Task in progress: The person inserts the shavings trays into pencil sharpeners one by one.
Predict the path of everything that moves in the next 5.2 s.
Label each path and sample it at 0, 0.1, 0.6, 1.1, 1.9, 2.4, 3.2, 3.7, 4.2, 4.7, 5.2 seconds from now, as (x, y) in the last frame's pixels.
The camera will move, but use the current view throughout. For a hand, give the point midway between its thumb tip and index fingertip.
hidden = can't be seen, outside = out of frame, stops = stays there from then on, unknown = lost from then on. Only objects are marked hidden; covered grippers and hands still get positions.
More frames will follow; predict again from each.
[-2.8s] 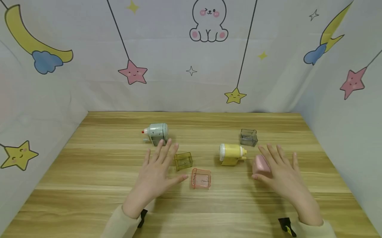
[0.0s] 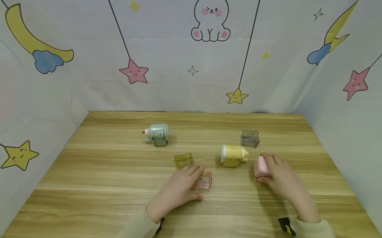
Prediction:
translucent pink shavings tray: (203, 181) (203, 181) (203, 181) (204, 180) (206, 181) (207, 180) (211, 180) (212, 180) (213, 180) stops
pink pencil sharpener: (264, 168) (264, 168) (264, 168) (263, 169) (262, 171) (261, 172) (260, 173) (259, 174) (257, 175) (255, 175) (254, 176)
right hand: (255, 165) (255, 165) (255, 166) (255, 167) (254, 170) (253, 171) (252, 172) (250, 172) (249, 174) stops

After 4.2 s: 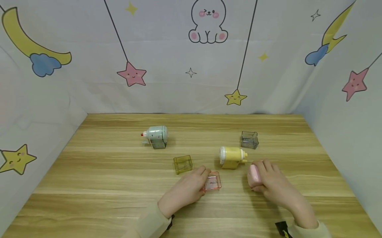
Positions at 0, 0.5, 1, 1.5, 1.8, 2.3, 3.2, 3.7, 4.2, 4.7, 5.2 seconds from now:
translucent pink shavings tray: (212, 182) (213, 182) (215, 182) (215, 182) (217, 182) (218, 182) (223, 182) (225, 182) (227, 183) (231, 184) (233, 184)
pink pencil sharpener: (256, 177) (254, 177) (253, 178) (252, 178) (251, 179) (249, 179) stops
left hand: (204, 180) (205, 180) (207, 180) (207, 180) (209, 180) (210, 181) (215, 181) (217, 181) (219, 181) (223, 183) (224, 183)
right hand: (248, 175) (246, 176) (246, 176) (244, 176) (243, 177) (241, 178) (240, 179) stops

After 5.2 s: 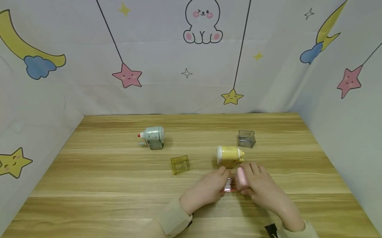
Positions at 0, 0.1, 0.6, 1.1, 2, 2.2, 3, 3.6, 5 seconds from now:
pink pencil sharpener: (243, 178) (243, 178) (243, 179) (242, 179) (239, 180) (238, 180) (237, 181) stops
right hand: (236, 179) (236, 179) (236, 179) (235, 180) (232, 179) (232, 180) (230, 180) (228, 180) (227, 180)

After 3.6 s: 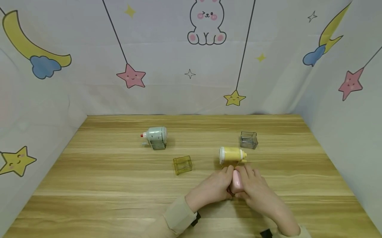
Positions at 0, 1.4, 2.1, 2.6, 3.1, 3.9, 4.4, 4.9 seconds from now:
left hand: (229, 185) (230, 183) (230, 183) (229, 184) (219, 177) (200, 162) (189, 163) (179, 162)
right hand: (230, 181) (229, 181) (231, 180) (229, 180) (227, 179) (231, 164) (227, 155) (221, 152)

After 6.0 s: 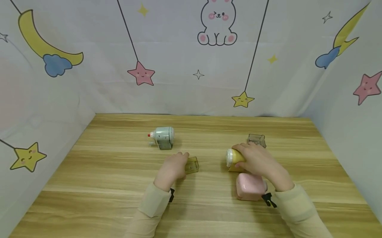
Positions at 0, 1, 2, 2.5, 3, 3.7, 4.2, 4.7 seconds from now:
translucent yellow shavings tray: (191, 165) (196, 166) (204, 166) (209, 167) (211, 167) stops
left hand: (183, 165) (188, 167) (196, 169) (201, 169) stops

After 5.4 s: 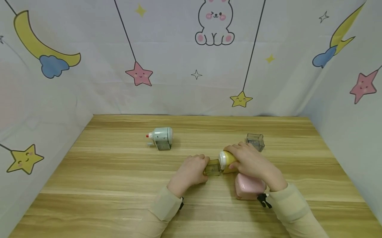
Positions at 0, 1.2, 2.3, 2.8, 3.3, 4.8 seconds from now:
left hand: (203, 169) (205, 170) (210, 171) (210, 171) (212, 170) (216, 169)

